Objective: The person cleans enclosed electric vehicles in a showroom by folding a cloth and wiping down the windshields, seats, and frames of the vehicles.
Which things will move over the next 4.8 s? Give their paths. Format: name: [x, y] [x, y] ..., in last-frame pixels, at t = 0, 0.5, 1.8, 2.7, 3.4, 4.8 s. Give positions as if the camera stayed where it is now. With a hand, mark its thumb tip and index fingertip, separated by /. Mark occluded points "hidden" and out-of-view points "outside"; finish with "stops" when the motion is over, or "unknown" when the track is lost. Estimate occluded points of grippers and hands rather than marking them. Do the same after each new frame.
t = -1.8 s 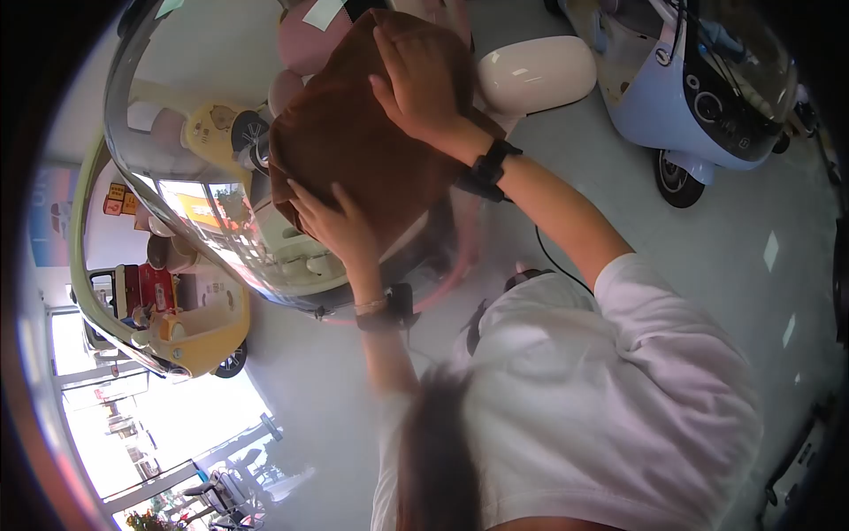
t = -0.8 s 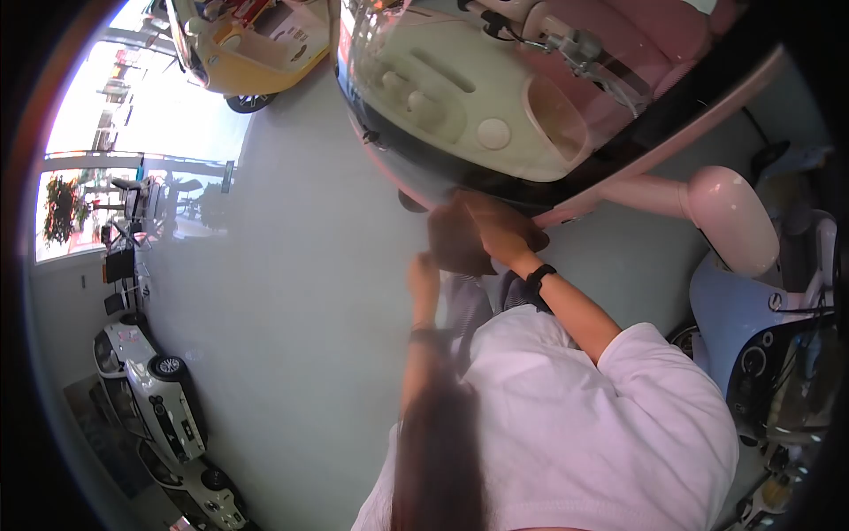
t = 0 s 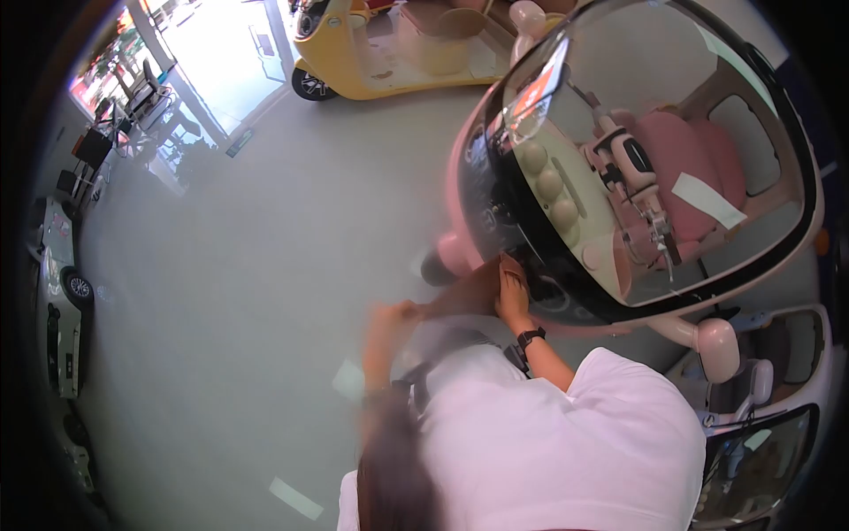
brown cleaning cloth: [471, 293] [358, 196] [298, 29] outside stops
left hand: [416, 316]/[414, 310] [316, 220]/[318, 214] [258, 32]/[260, 34] outside outside outside
right hand: [500, 294]/[503, 264] [391, 194]/[393, 176] [341, 26]/[339, 33] outside outside outside

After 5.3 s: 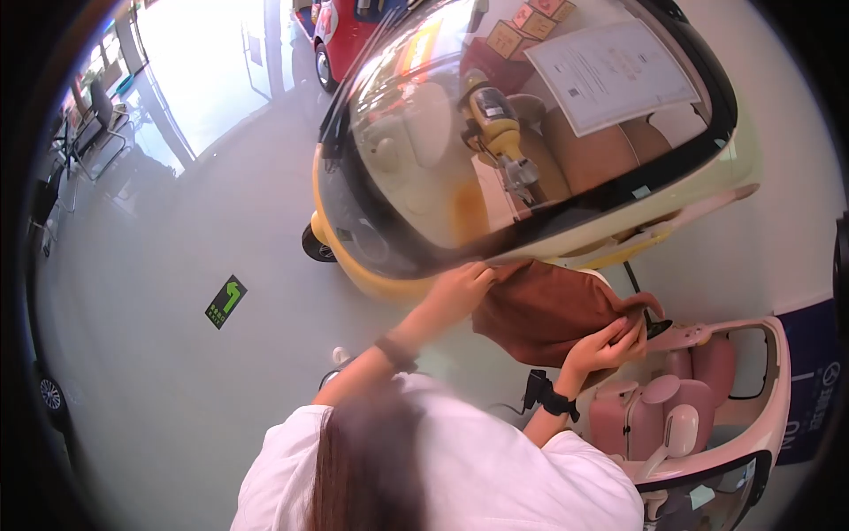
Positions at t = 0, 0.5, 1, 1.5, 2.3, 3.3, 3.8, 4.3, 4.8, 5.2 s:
brown cleaning cloth: [550, 312] [396, 234] [321, 141] [292, 98] [192, 52] outside outside outside outside outside
left hand: [486, 285]/[490, 280] [313, 221]/[312, 218] [264, 129]/[264, 131] [248, 91]/[249, 92] [176, 43]/[177, 43] [215, 3]/[214, 5] outside outside outside outside
right hand: [626, 319]/[641, 308] [463, 197]/[465, 180] [374, 133]/[375, 118] [348, 95]/[356, 87] [207, 56]/[212, 58] outside outside outside outside outside

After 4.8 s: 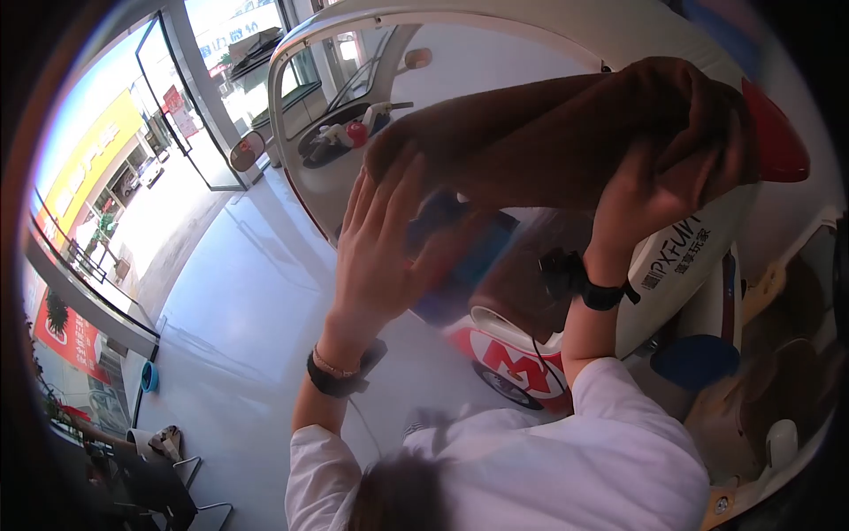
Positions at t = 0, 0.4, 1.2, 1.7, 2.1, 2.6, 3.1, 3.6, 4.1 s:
brown cleaning cloth: [564, 139] [495, 35] [364, 14] [296, 42] [285, 28] [270, 38] [266, 57] [266, 61] [284, 95]
left hand: [440, 223]/[422, 155] [474, 58]/outside [349, 22]/[335, 5] [296, 39]/[282, 29] [292, 41]/[288, 34] [277, 47]/[275, 41] [271, 61]/[262, 57] [265, 66]/[261, 59] [272, 96]/[270, 83]
right hand: [652, 125]/[700, 92] [560, 15]/outside outside [279, 26]/[295, 23] [278, 35]/[287, 31] [272, 46]/[275, 41] [264, 58]/[263, 54] [265, 66]/[259, 61] [298, 95]/[304, 92]

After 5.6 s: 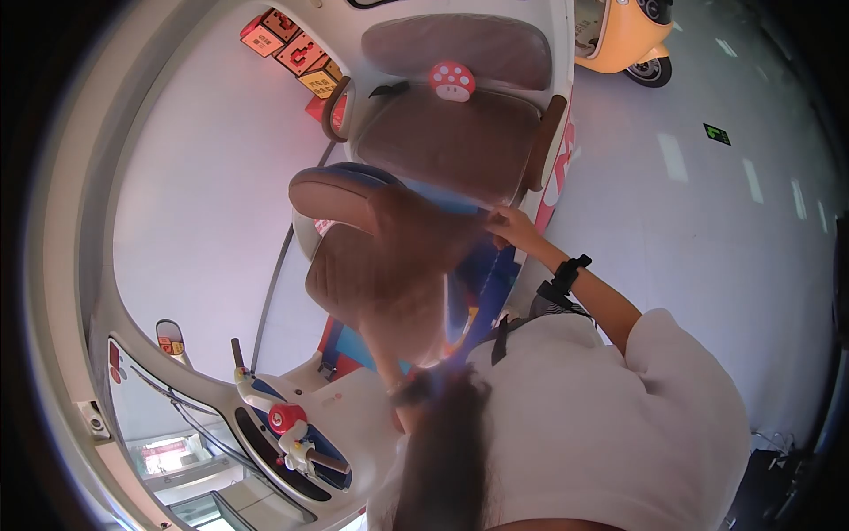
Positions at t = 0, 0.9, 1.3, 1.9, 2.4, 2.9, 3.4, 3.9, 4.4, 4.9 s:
brown cleaning cloth: [418, 252] [419, 224] [432, 261] [397, 210] [415, 219] [498, 308] [644, 364] [732, 392] [792, 375] [828, 311]
left hand: [379, 315]/[378, 305] [402, 221]/[394, 229] [431, 260]/[418, 258] [414, 224]/[401, 214] [435, 265]/[428, 271] [532, 327]/[514, 328] [668, 362]/[665, 362] [747, 374]/[745, 368] [806, 360]/[802, 355] [827, 281]/[822, 278]
right hand: [489, 228]/[488, 224] [418, 228]/[421, 202] [447, 259]/[440, 244] [381, 209]/[382, 199] [418, 258]/[411, 250] [505, 317]/[495, 315] [631, 359]/[621, 362] [709, 393]/[705, 390] [783, 405]/[780, 400] [830, 348]/[830, 346]

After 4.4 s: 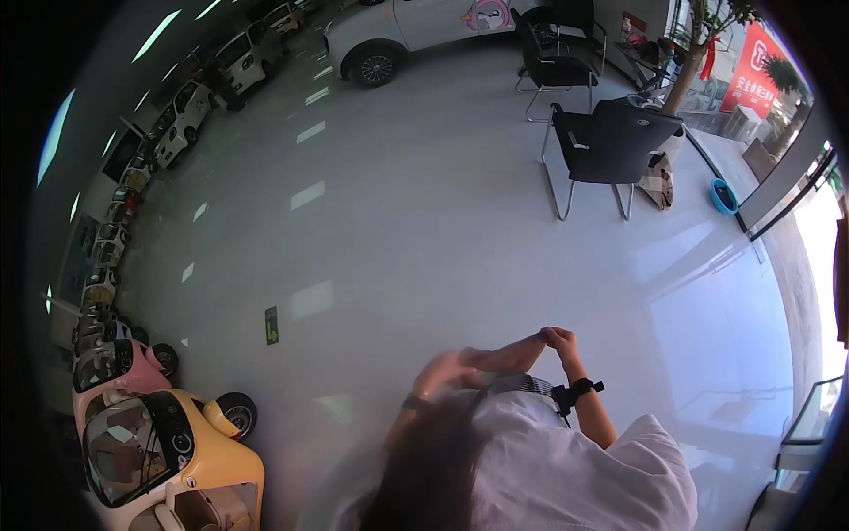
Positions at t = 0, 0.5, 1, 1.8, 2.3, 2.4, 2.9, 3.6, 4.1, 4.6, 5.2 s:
brown cleaning cloth: [504, 357] [382, 248] [307, 198] [234, 207] [193, 240] [187, 244] [154, 268] [126, 305] [120, 316] [114, 321] [109, 333]
left hand: [477, 368]/[472, 360] [344, 278]/[346, 285] [282, 188]/[285, 188] [214, 216]/[212, 215] [185, 274]/[184, 275] [180, 278]/[179, 279] [147, 293]/[147, 293] [127, 305]/[127, 307] [120, 318]/[120, 319] [114, 323]/[115, 323] [110, 333]/[110, 333]
right hand: [547, 328]/[541, 329] [430, 208]/[427, 201] [352, 198]/[352, 198] [252, 196]/[252, 200] [200, 217]/[198, 220] [193, 221]/[191, 223] [155, 253]/[153, 255] [125, 303]/[125, 303] [119, 314]/[118, 314] [113, 319]/[114, 319] [109, 329]/[109, 329]

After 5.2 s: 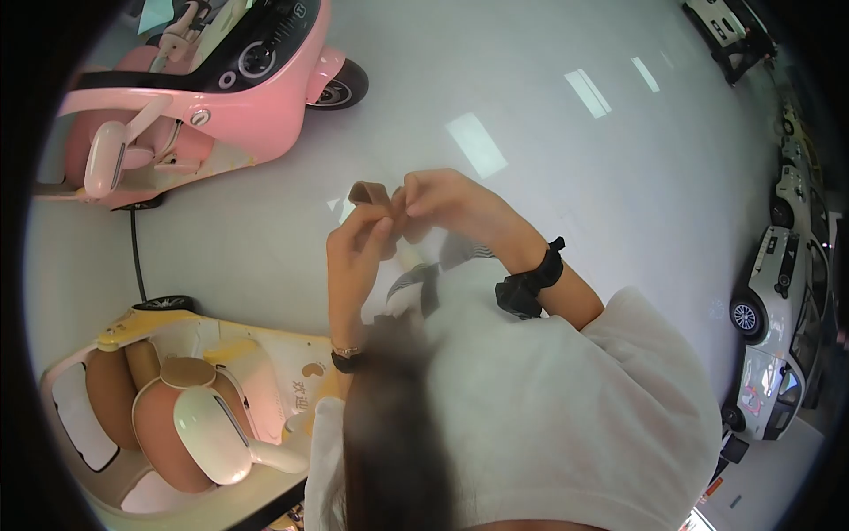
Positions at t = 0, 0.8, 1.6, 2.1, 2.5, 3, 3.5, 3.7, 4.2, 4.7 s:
brown cleaning cloth: [385, 212] outside outside outside outside hidden hidden hidden outside outside
left hand: [384, 216]/[387, 217] [301, 30]/[299, 24] outside [210, 14]/[209, 13] [168, 11]/[165, 10] unknown
right hand: [412, 210]/[415, 206] outside outside outside unknown

